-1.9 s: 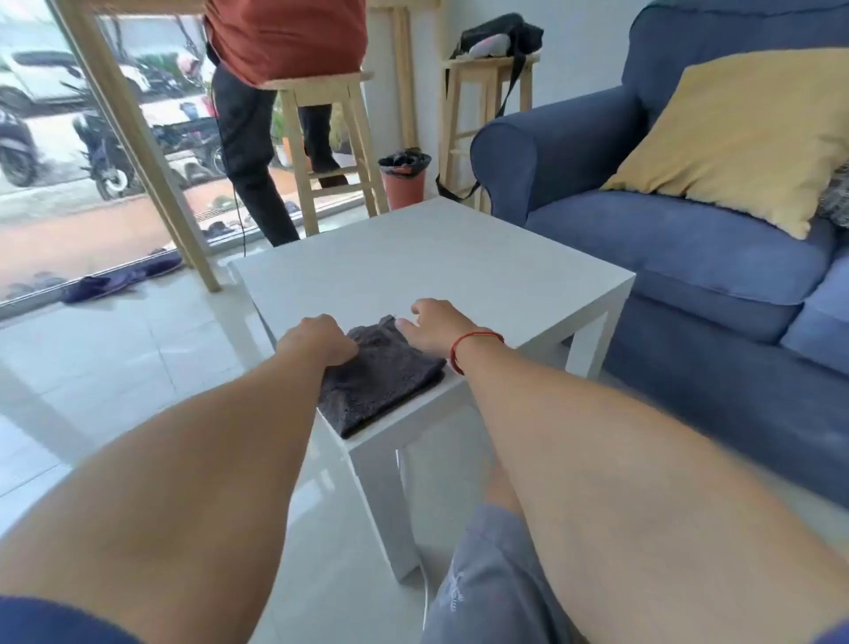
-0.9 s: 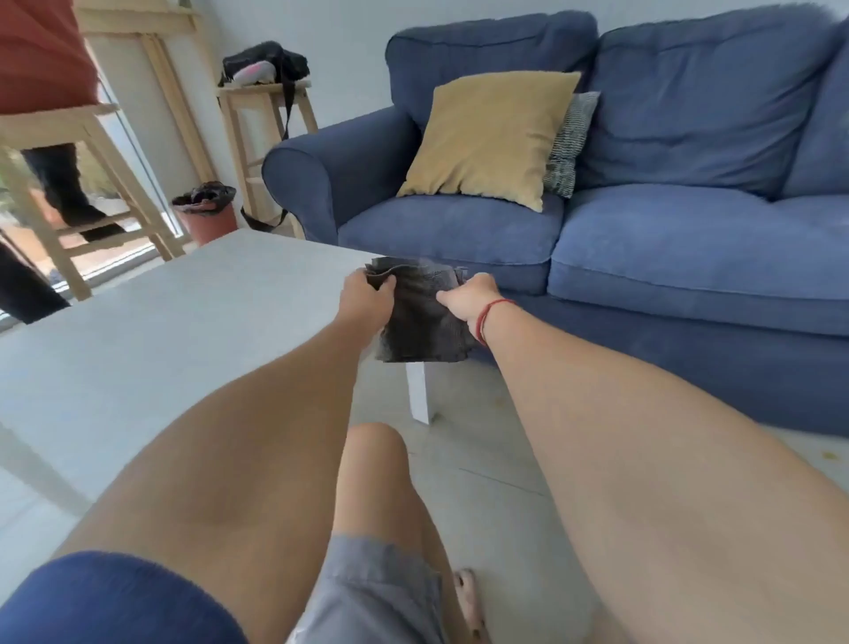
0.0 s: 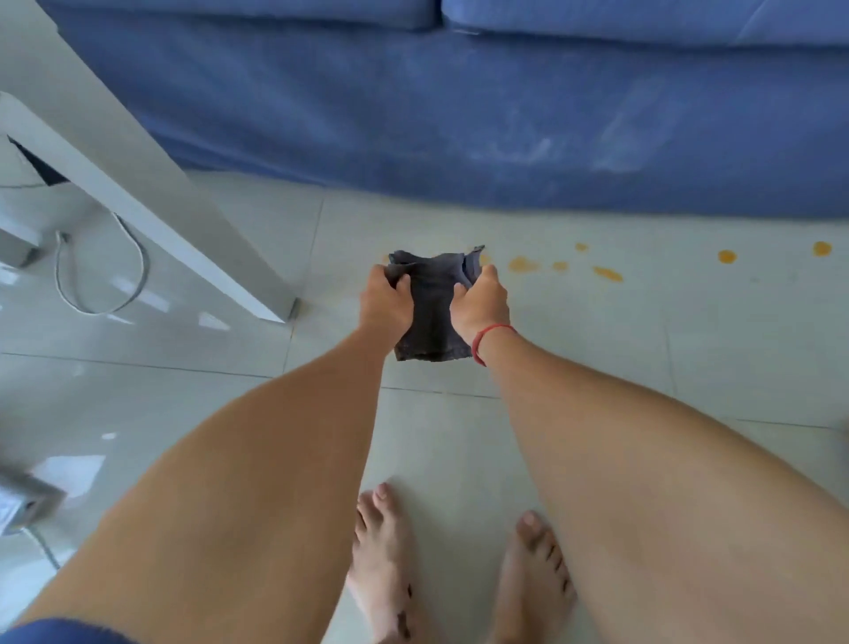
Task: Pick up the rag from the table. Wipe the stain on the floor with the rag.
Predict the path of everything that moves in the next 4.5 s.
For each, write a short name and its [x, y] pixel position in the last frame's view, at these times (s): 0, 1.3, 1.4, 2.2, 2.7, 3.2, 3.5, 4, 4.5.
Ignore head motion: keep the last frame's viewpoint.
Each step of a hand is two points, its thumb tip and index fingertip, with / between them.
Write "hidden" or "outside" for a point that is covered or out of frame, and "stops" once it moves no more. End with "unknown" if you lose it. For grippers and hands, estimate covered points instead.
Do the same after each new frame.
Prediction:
dark grey rag: [434, 303] [450, 311] [460, 308] [469, 315] [432, 269] [460, 286] [426, 269] [465, 298] [411, 276]
left hand: [401, 275]/[394, 279] [362, 287]/[344, 261] [363, 287]/[345, 261] [359, 290]/[336, 263] [346, 292]/[326, 265] stops
right hand: [463, 283]/[474, 279] [427, 321]/[431, 295] [437, 316]/[442, 290] [432, 319]/[445, 289] [390, 271]/[402, 242] [426, 286]/[435, 257] [385, 271]/[395, 241] [429, 305]/[446, 272] [370, 286]/[377, 255]

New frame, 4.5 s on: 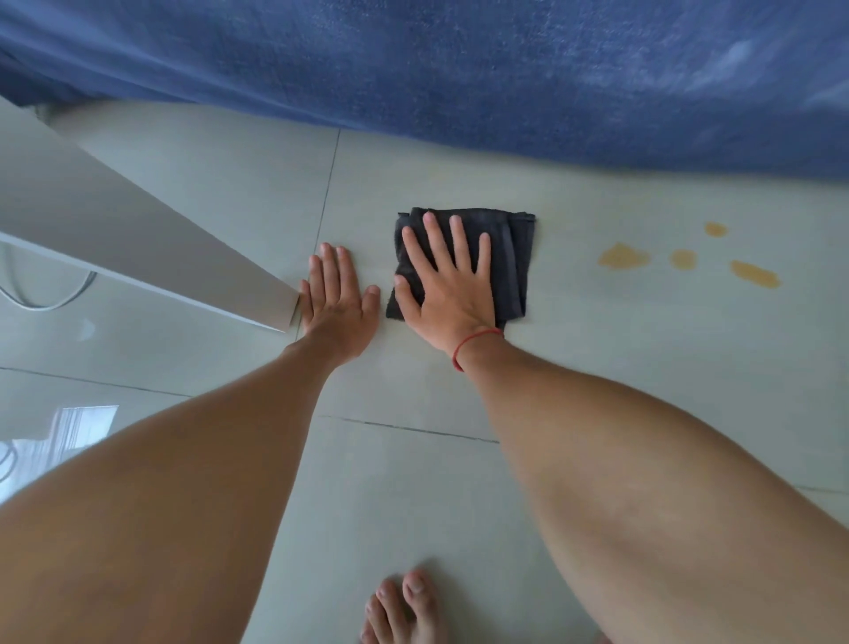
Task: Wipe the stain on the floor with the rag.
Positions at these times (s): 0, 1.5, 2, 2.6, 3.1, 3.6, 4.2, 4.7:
dark grey rag: [460, 266] [684, 319] [590, 317] [598, 301] [784, 352] [663, 310] [706, 259] [729, 306]
left hand: [368, 285]/[335, 246] [483, 273]/[456, 230] [481, 274]/[459, 229] [480, 275]/[459, 231] [558, 272]/[537, 226] [558, 272]/[540, 225] [555, 272]/[542, 226] [495, 270]/[470, 225]
right hand: [403, 280]/[413, 233] [627, 295]/[651, 259] [547, 330]/[544, 292] [547, 287]/[555, 254] [736, 320]/[771, 291] [608, 298]/[621, 263] [637, 238]/[678, 206] [670, 310]/[703, 266]

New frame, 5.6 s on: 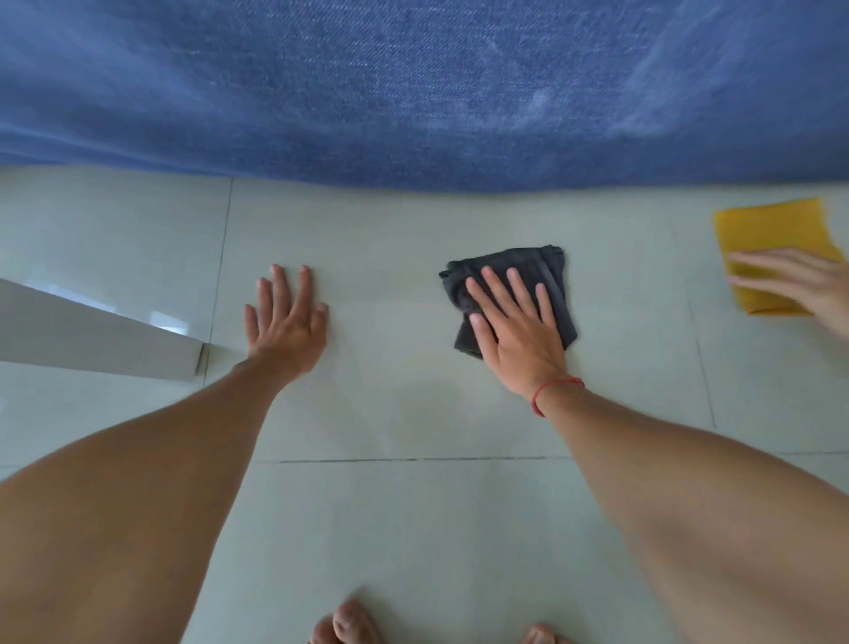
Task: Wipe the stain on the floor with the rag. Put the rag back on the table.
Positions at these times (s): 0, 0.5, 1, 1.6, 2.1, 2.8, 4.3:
dark grey rag: [511, 301] [409, 280] [476, 303] [354, 285] [489, 308] [437, 305] hidden
left hand: [320, 302]/[302, 264] [316, 303]/[301, 265] [280, 318]/[247, 282] [273, 320]/[248, 281] [272, 321]/[250, 282] [423, 294]/[378, 284] unknown
right hand: [478, 317]/[473, 285] [360, 293]/[360, 259] [432, 305]/[437, 270] [324, 309]/[316, 281] [437, 302]/[451, 268] [454, 281]/[493, 286] unknown

